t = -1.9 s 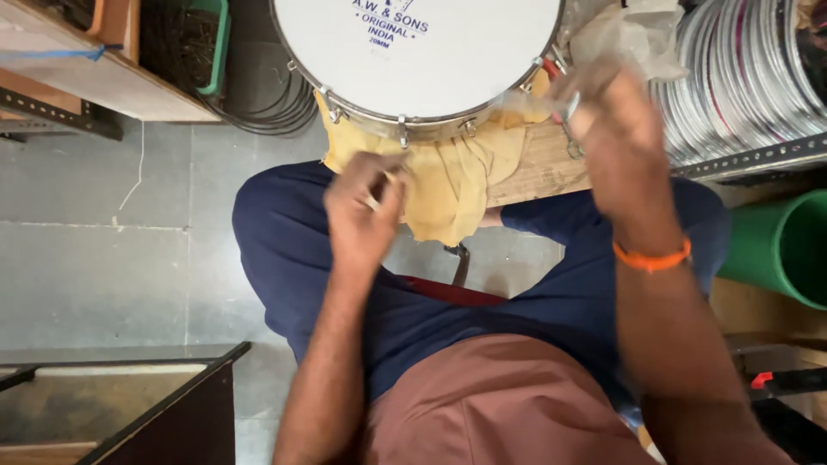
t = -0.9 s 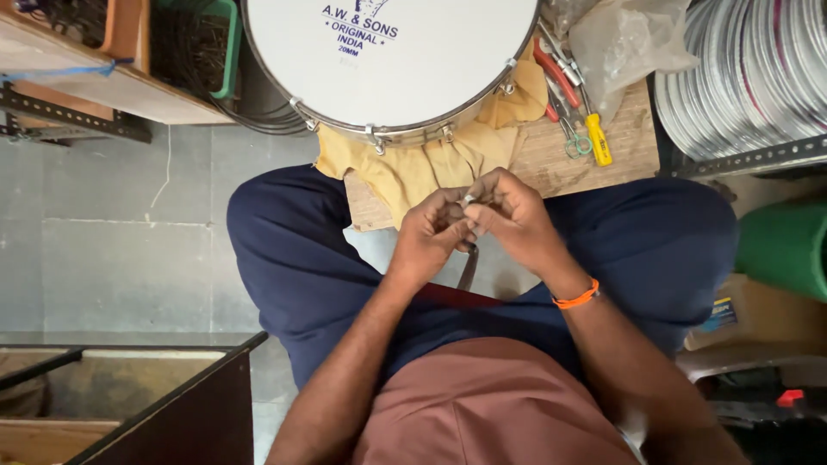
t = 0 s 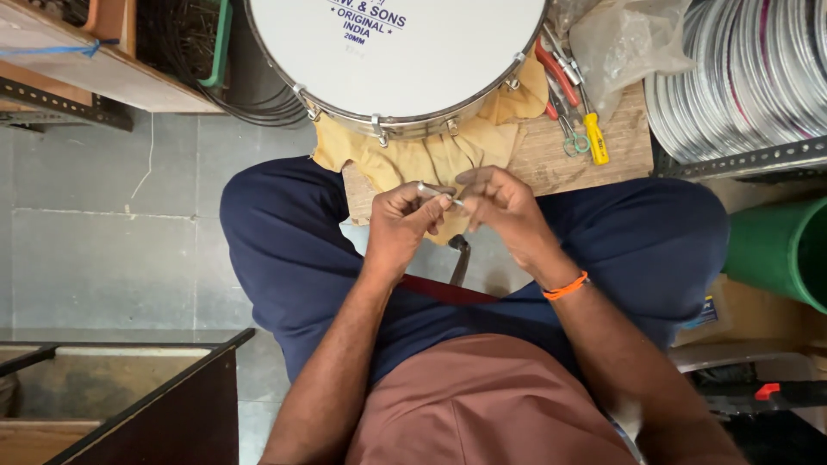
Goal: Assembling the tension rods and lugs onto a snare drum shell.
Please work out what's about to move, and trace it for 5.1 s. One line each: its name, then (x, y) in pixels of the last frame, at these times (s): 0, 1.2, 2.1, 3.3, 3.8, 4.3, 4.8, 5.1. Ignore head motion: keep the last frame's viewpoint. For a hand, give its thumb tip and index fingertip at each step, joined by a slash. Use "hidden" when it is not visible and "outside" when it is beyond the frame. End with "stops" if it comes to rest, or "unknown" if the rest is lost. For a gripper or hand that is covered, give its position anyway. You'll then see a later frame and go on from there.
silver hooked tension rod: (438, 194) (432, 192) (434, 189) (441, 201) (449, 207) (448, 208) (447, 211) (452, 206)
small metal nut: (460, 204) (457, 202) (463, 196) (451, 222) hidden hidden hidden hidden
left hand: (445, 199)/(451, 199) (440, 195)/(443, 196) (438, 191)/(439, 195) (450, 199)/(436, 206) (448, 209)/(453, 211) (453, 212)/(457, 211) (453, 214)/(448, 222) (456, 215)/(453, 219)
right hand: (468, 201)/(460, 187) (465, 199)/(456, 202) (458, 205)/(461, 193) (454, 226)/(456, 226) (457, 236)/(452, 243) (460, 238)/(450, 240) (463, 236)/(457, 240) (463, 238)/(457, 240)

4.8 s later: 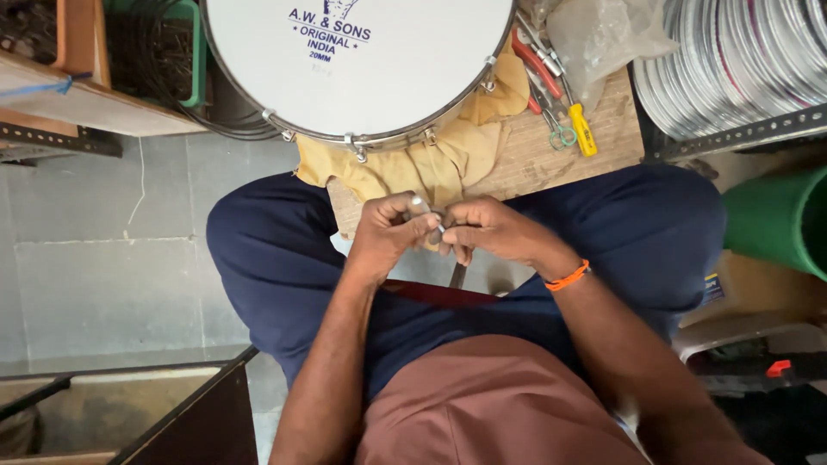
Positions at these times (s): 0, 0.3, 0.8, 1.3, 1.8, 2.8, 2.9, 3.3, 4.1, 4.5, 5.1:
steel drum with white printed head: (358, 58) (358, 58) (358, 58) (358, 58) (358, 58) (316, 18) (318, 19) (320, 17) (322, 20) (321, 23) (332, 17)
silver hooked tension rod: (428, 214) (432, 209) (429, 216) (406, 200) (436, 171) (406, 128) (406, 129) (403, 127) (416, 135) (410, 132) (410, 128)
left hand: (434, 217)/(429, 226) (437, 218)/(433, 222) (437, 221)/(434, 223) (417, 202)/(403, 215) (440, 186)/(450, 172) (380, 144)/(380, 121) (379, 146)/(381, 120) (383, 144)/(385, 120) (388, 143)/(406, 109) (391, 135)/(408, 107) (396, 131)/(411, 104)
right hand: (446, 238)/(441, 242) (447, 240)/(441, 242) (446, 241)/(439, 242) (448, 228)/(441, 230) (456, 200)/(455, 177) (424, 140)/(430, 133) (425, 141)/(431, 134) (417, 142)/(421, 135) (442, 162)/(438, 153) (430, 154)/(420, 147) (425, 146)/(418, 140)

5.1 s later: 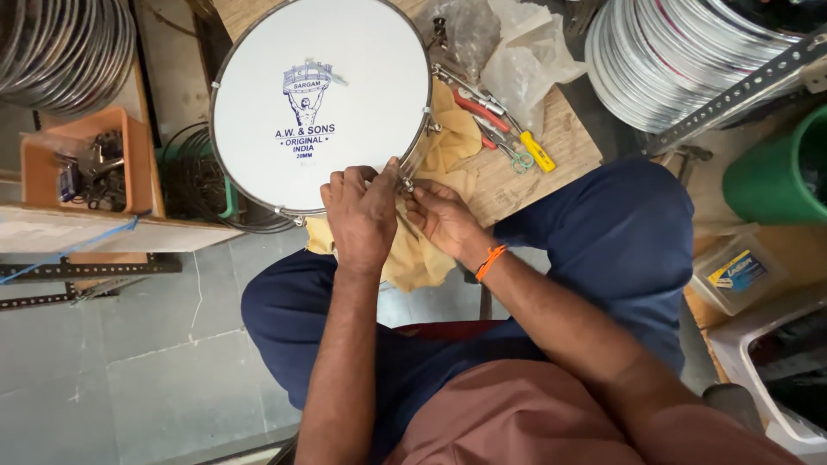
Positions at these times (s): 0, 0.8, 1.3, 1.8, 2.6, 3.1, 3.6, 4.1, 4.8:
steel drum with white printed head: (322, 108) (325, 105) (322, 103) (322, 102) (321, 103) (329, 108) (346, 124) (362, 133) (381, 136)
silver hooked tension rod: (402, 177) (403, 174) (401, 171) (400, 169) (400, 170) (400, 164) (332, 140) (369, 113) hidden
left hand: (388, 182)/(396, 158) (392, 181)/(398, 156) (387, 177)/(394, 154) (386, 180)/(394, 153) (385, 179)/(394, 155) (382, 169)/(384, 138) (302, 155)/(280, 120) (342, 118)/(320, 94) (450, 157)/(440, 140)
right hand: (420, 190)/(413, 186) (419, 181)/(405, 189) (399, 205)/(409, 184) (426, 180)/(444, 120) (447, 150)/(471, 110) (404, 189)/(414, 186) (388, 178)/(407, 161) (417, 141)/(431, 117) (521, 149)/(523, 136)

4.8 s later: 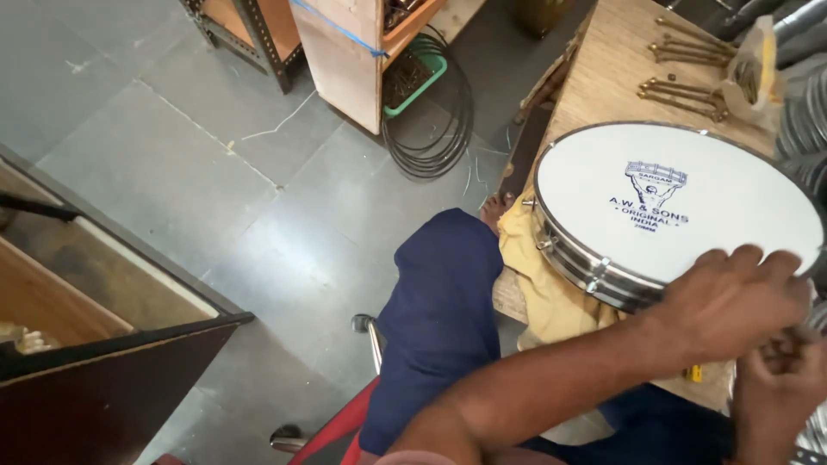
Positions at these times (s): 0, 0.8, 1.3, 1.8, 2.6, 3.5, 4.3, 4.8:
steel drum with white printed head: (672, 213) (671, 194) (647, 202) (648, 190) (651, 176) (646, 169) stops
left hand: (772, 307)/(784, 291) (735, 300)/(733, 299) (753, 342)/(743, 336) unknown
right hand: (753, 338)/(767, 333) (719, 328)/(737, 336) unknown

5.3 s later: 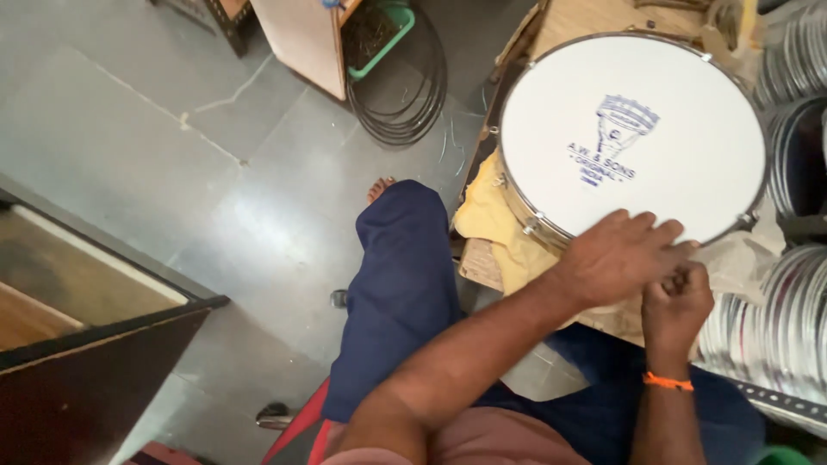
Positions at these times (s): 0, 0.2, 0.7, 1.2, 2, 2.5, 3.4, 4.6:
steel drum with white printed head: (631, 145) (644, 150) (672, 157) (740, 144) outside (793, 236) (753, 214) (755, 218)
silver hooked tension rod: hidden (691, 259) (713, 243) (740, 223) outside (780, 215) (709, 236) (721, 240)
left hand: (663, 265)/(691, 244) (660, 270)/(695, 249) (650, 259)/(684, 247) (718, 213)/(767, 193) outside (742, 219)/(753, 180) (676, 238)/(708, 186) (677, 241)/(708, 188)
right hand: (654, 276)/(664, 276) (648, 271)/(657, 265) (621, 260)/(640, 254) (668, 245)/(693, 238) (707, 282)/(744, 258) (784, 307)/outside (725, 280)/(769, 277) (737, 282)/(811, 257)

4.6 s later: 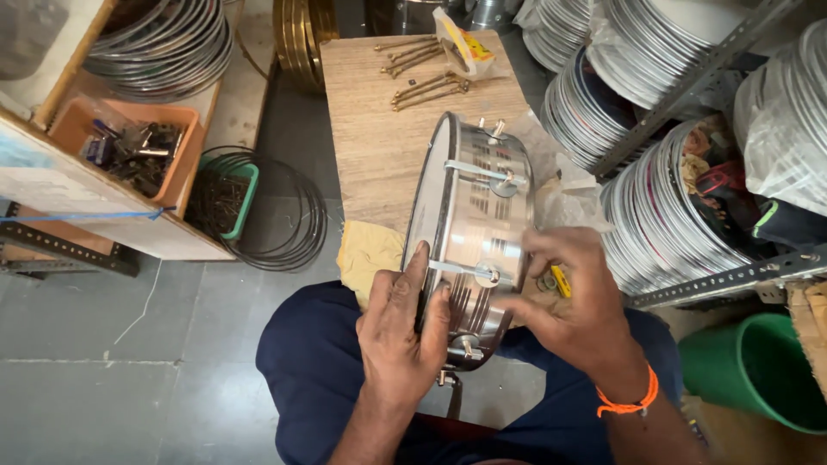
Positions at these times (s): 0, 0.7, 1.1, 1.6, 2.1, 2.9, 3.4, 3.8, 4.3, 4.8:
steel drum with white printed head: (470, 239) (469, 235) (471, 236) (469, 236) (468, 230) (479, 241) (460, 240) (450, 242) (382, 300) (452, 242)
silver hooked tension rod: (461, 269) (462, 268) (464, 269) (455, 271) (457, 271) (457, 298) (411, 250) (402, 271) (313, 359) (410, 285)
crumpled whitish plastic bag: (571, 204) (571, 204) (571, 204) (571, 204) (571, 204) (571, 204) (571, 204) (571, 204) (587, 195) (576, 201)
left hand: (439, 287)/(419, 246) (438, 287)/(418, 245) (440, 290)/(420, 248) (434, 290)/(413, 250) (434, 291)/(416, 254) (387, 250)/(388, 219) (411, 252)/(381, 207) (395, 282)/(359, 281) (279, 360)/(282, 339) (397, 295)/(370, 276)
right hand: (504, 285)/(526, 238) (497, 295)/(523, 249) (497, 294)/(515, 265) (494, 292)/(503, 275) (490, 287)/(501, 269) (489, 315)/(501, 300) (530, 302)/(532, 290) (578, 241)/(582, 231) (633, 185)/(632, 179) (586, 208)/(582, 202)

